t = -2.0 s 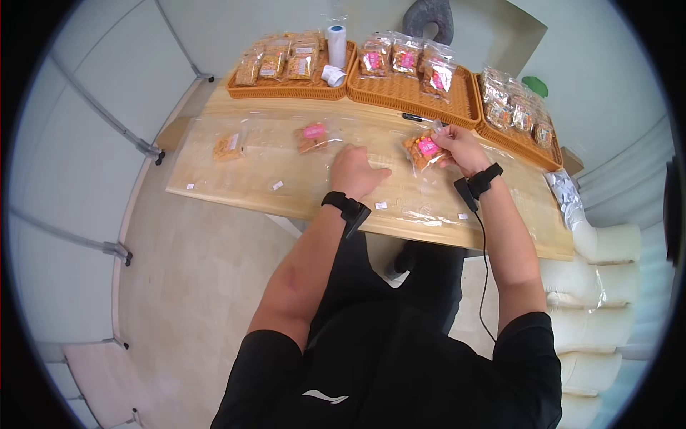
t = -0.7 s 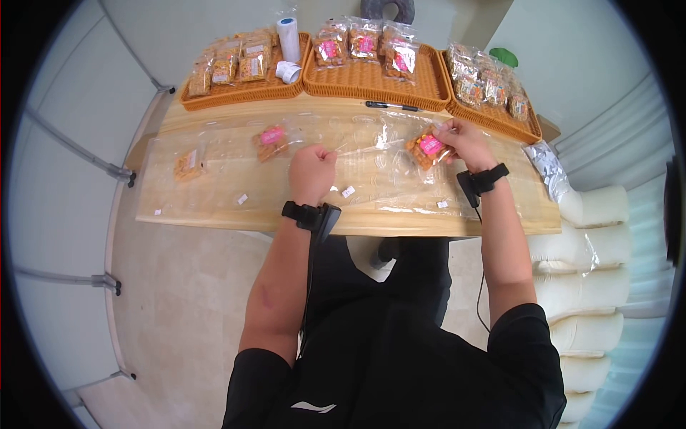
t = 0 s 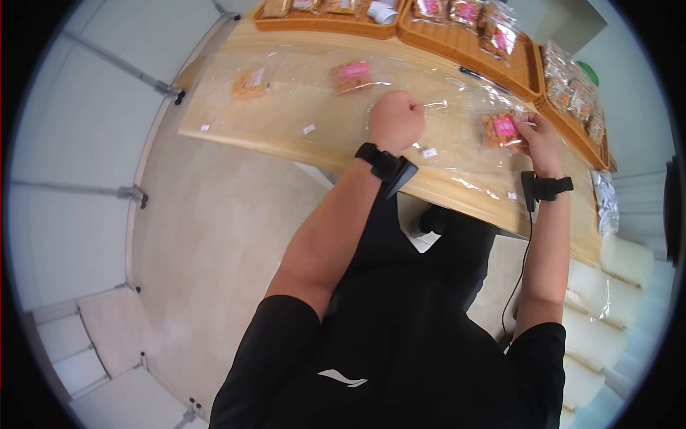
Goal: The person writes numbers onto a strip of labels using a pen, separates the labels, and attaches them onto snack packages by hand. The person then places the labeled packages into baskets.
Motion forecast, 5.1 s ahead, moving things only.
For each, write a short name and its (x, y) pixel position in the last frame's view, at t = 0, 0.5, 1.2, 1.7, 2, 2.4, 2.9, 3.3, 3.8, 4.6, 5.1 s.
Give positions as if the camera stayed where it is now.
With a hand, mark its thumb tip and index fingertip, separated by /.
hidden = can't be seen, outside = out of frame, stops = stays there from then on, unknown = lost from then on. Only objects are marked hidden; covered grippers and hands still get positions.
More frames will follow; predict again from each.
orange snack packet with pink label: (502, 130) (460, 116) stops
orange snack packet with pink label: (498, 40) (498, 40) (498, 36) (565, 87) (583, 144) (582, 182) (570, 174) (541, 158) stops
multicolored snack packet: (580, 105) (580, 105) (580, 105) (580, 105) (580, 105) (580, 105) (580, 105) (580, 105) (581, 104) (615, 195) (606, 209)
clear plastic bag: (493, 161) (493, 161) (493, 161) (521, 161) (522, 168) (523, 171) (525, 173) (531, 173) (526, 168) stops
clear plastic bag: hidden hidden hidden hidden hidden hidden hidden (559, 201) (566, 188) (570, 197) (575, 200)
left hand: (422, 109)/(414, 114) (434, 122)/(417, 125) (481, 146)/(473, 128) (530, 188)/(519, 173) (534, 199)/(520, 181) (526, 188)/(514, 181) (526, 179)/(515, 177) (530, 187)/(517, 183) (569, 222)/(562, 208) (565, 218)/(559, 210) (567, 212)/(559, 209)
right hand: (513, 117)/(513, 121) (533, 112)/(524, 114) (502, 43)/(508, 24) (574, 84)/(570, 89) (590, 144)/(587, 146) (589, 181)/(584, 186) (578, 172)/(578, 175) (582, 160)/(577, 168) (582, 113)/(591, 99) (615, 195)/(618, 193) (601, 211)/(610, 209)

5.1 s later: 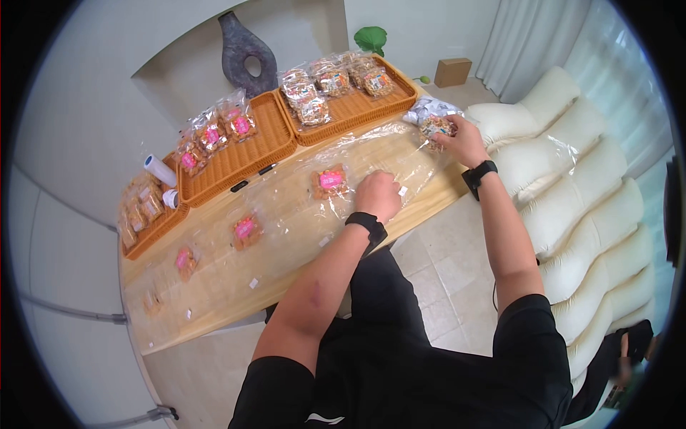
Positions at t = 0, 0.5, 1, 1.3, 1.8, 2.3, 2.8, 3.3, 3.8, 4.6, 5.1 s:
multicolored snack packet: (435, 130) (391, 155) stops
clear plastic bag: (405, 161) (406, 166) (405, 172) (394, 171) stops
left hand: (396, 185)/(389, 191) (399, 188)/(390, 193) (365, 213)/(355, 204) (335, 245)/(321, 237) (309, 269)/(296, 262) (162, 278)/(165, 270) (137, 310)/(132, 308) (148, 299)/(141, 303) (125, 310)/(130, 303) (138, 293)/(134, 289) (141, 289)/(136, 284)
right hand: (435, 136)/(447, 119) (431, 133)/(431, 147) (443, 185)/(445, 171) (412, 196)/(404, 170) (429, 203)/(425, 179) (445, 122)/(424, 122) (439, 127)/(421, 125) (436, 129)/(420, 126) (437, 128)/(422, 126) (407, 133)/(401, 123) (377, 162)/(368, 136)

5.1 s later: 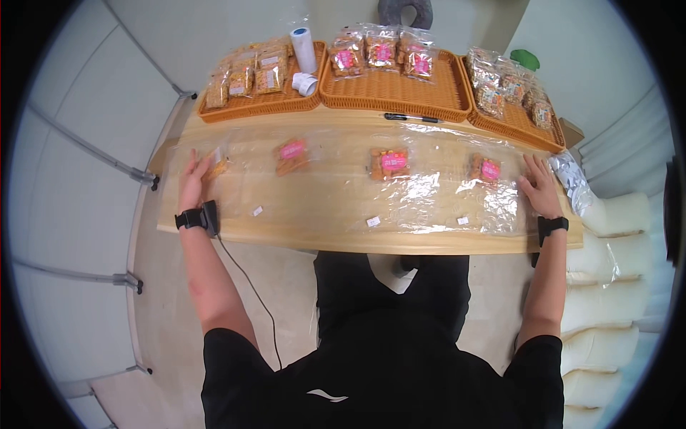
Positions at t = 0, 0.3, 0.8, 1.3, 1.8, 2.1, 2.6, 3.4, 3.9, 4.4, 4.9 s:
black pen: (413, 118) (413, 118) (413, 118) (413, 118) (413, 118) (413, 118) (413, 118) (407, 125) (437, 85) (466, 102) (480, 168)
white label strip: (304, 84) (304, 84) (304, 84) (304, 84) (304, 84) (304, 84) (304, 84) (313, 82) (299, 73) (416, 112) (427, 120)
left hand: (206, 158)/(197, 150) (241, 181)/(226, 158) (248, 182)/(227, 157) (263, 180)/(241, 153) (318, 213)/(310, 194) (317, 217)/(306, 210) (291, 139)/(285, 128) (309, 86)/(304, 81) (303, 43)/(297, 52) (413, 59)/(410, 57) (381, 49)/(376, 53)
right hand: (522, 182)/(526, 156) (490, 189)/(497, 157) (470, 194)/(478, 152) (437, 221)/(430, 183) (395, 251)/(388, 214) (403, 224)/(395, 192) (424, 116)/(424, 118) (424, 122)/(422, 121) (443, 96)/(441, 91) (450, 107)/(444, 94) (466, 183)/(467, 177)

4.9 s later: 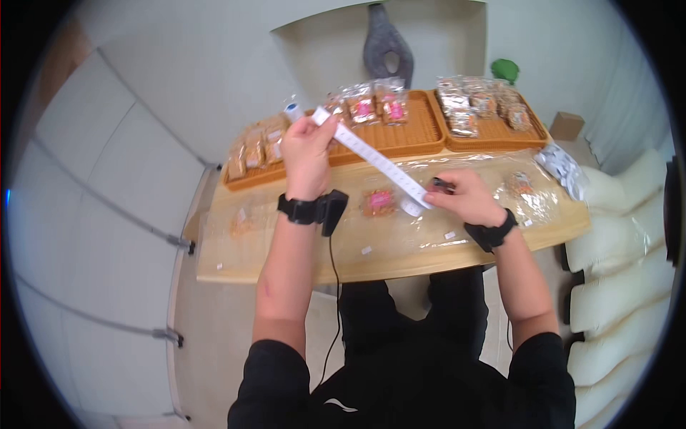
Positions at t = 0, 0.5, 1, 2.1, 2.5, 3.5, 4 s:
black pen: (443, 186) (458, 228) (454, 234) (466, 233) (473, 237) (478, 244) (480, 255)
white label strip: (377, 160) (390, 178) (368, 197) (365, 202) (362, 200) (379, 221) (379, 226)
left hand: (332, 118)/(330, 121) (339, 137)/(335, 135) (304, 158)/(303, 160) (286, 170)/(284, 175) (285, 173)/(284, 182) (284, 180)/(282, 188) (282, 180)/(282, 188)
right hand: (427, 201)/(429, 196) (454, 235)/(455, 226) (451, 247)/(455, 243) (451, 251)/(452, 237) (460, 245)/(462, 231) (461, 270)/(462, 241) (464, 278)/(461, 250)

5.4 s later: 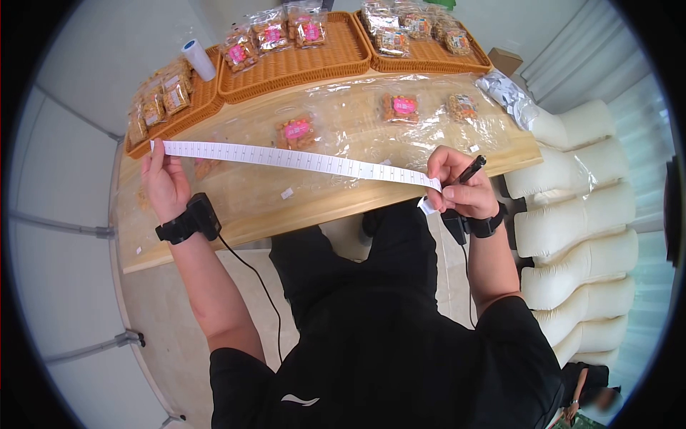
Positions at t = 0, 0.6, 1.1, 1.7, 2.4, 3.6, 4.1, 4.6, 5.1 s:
black pen: (467, 174) (474, 169) (448, 187) (431, 212) (437, 198) (402, 185) (367, 211) (381, 183) (366, 181)
white label strip: (300, 160) (313, 190) (313, 191) (306, 208) (295, 207) (292, 203) stops
left hand: (156, 142)/(155, 146) (192, 158)/(187, 166) (317, 220)/(304, 209) (370, 226)/(365, 224) (342, 215)/(339, 213) (345, 221)/(342, 218) (345, 223)/(343, 221) (335, 221)/(338, 217) (338, 213)/(337, 209)
right hand: (445, 194)/(432, 174) (445, 191)/(427, 163) (416, 207)/(399, 169) (395, 226)/(384, 184) (403, 220)/(388, 179) (376, 206)/(373, 196) (356, 218)/(346, 204) (355, 206)/(357, 204) (348, 203)/(348, 204)

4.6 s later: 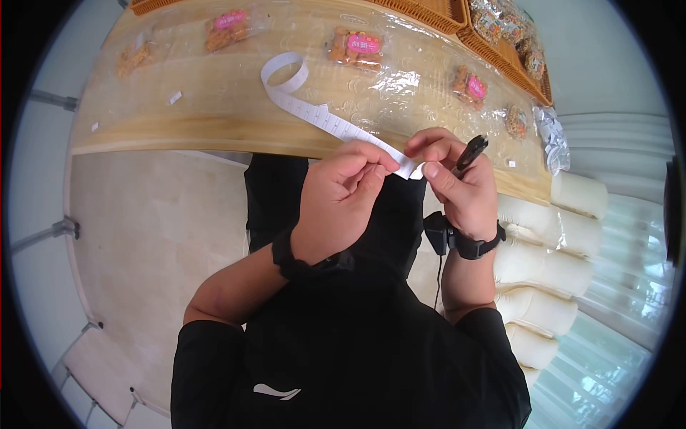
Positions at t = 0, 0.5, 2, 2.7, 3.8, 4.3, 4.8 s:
black pen: (466, 159) (447, 146) (435, 142) stops
right hand: (422, 167)/(425, 166) (414, 159)/(409, 159) (402, 153)/(396, 158) (399, 153)/(394, 159) (396, 155)/(395, 159) unknown

